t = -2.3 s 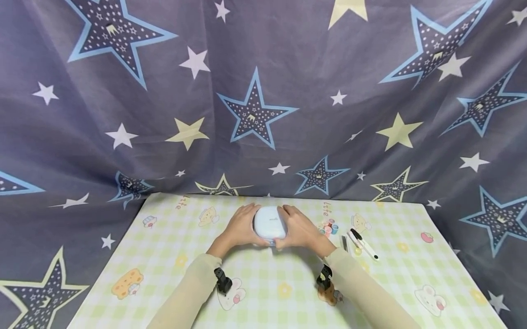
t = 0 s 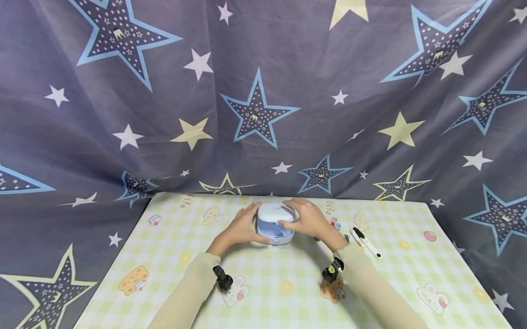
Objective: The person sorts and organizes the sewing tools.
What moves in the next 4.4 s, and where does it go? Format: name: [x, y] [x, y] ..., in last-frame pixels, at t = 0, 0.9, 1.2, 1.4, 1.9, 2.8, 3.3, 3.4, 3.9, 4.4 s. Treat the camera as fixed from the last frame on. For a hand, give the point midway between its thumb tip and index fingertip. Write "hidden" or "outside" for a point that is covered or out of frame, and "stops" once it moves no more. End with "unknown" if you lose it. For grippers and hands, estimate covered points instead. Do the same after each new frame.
right hand: [274, 211] [280, 185] [285, 183] [287, 183] [288, 185] [281, 199] [273, 219] stops

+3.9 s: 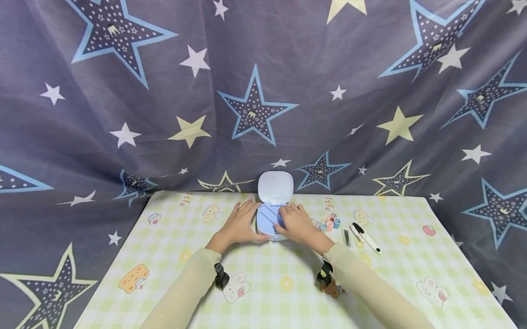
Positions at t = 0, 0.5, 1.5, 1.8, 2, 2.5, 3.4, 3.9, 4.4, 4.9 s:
blue insert tray: [271, 219] [271, 219] [271, 220] [271, 220] [270, 220] [274, 219] [302, 201] [331, 196] [351, 197] [363, 203]
right hand: [271, 219] [271, 219] [271, 219] [271, 220] [271, 219] [274, 217] [299, 200] [328, 195] [347, 196] [359, 203]

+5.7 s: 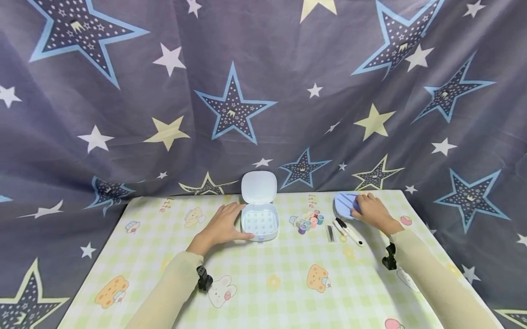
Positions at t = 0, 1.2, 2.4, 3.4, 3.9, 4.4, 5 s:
right hand: [347, 206] [347, 210] [345, 211] [337, 200] [317, 210] [314, 215] [314, 217]

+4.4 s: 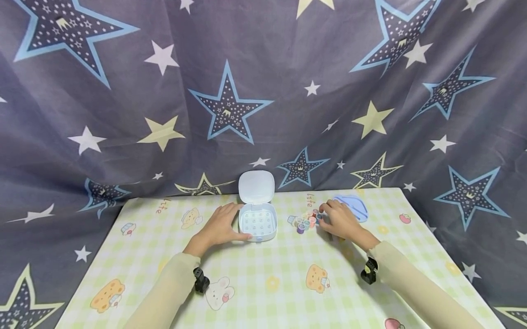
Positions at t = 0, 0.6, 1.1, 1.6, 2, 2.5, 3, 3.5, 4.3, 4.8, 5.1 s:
teal thread spool: [319, 217] [320, 217] [321, 220] [321, 220] [321, 219] [320, 217] [321, 215] [317, 212] [291, 209] [266, 206] [257, 206]
right hand: [313, 215] [313, 217] [314, 220] [313, 220] [313, 220] [312, 217] [314, 214] [309, 211] [284, 207] [261, 203] [252, 203]

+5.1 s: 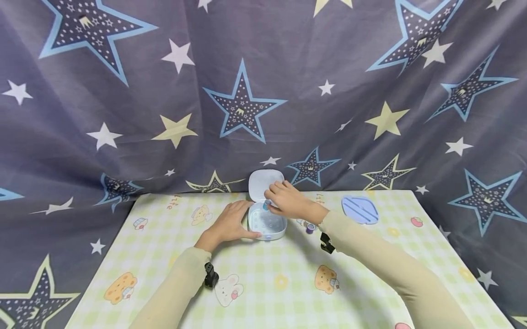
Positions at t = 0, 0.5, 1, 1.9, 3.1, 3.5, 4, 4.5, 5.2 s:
teal thread spool: [267, 205] [261, 208] hidden hidden [255, 218] stops
right hand: [262, 202] [255, 204] [251, 208] [247, 212] [270, 201] [298, 198] [315, 207] [318, 212] [318, 215]

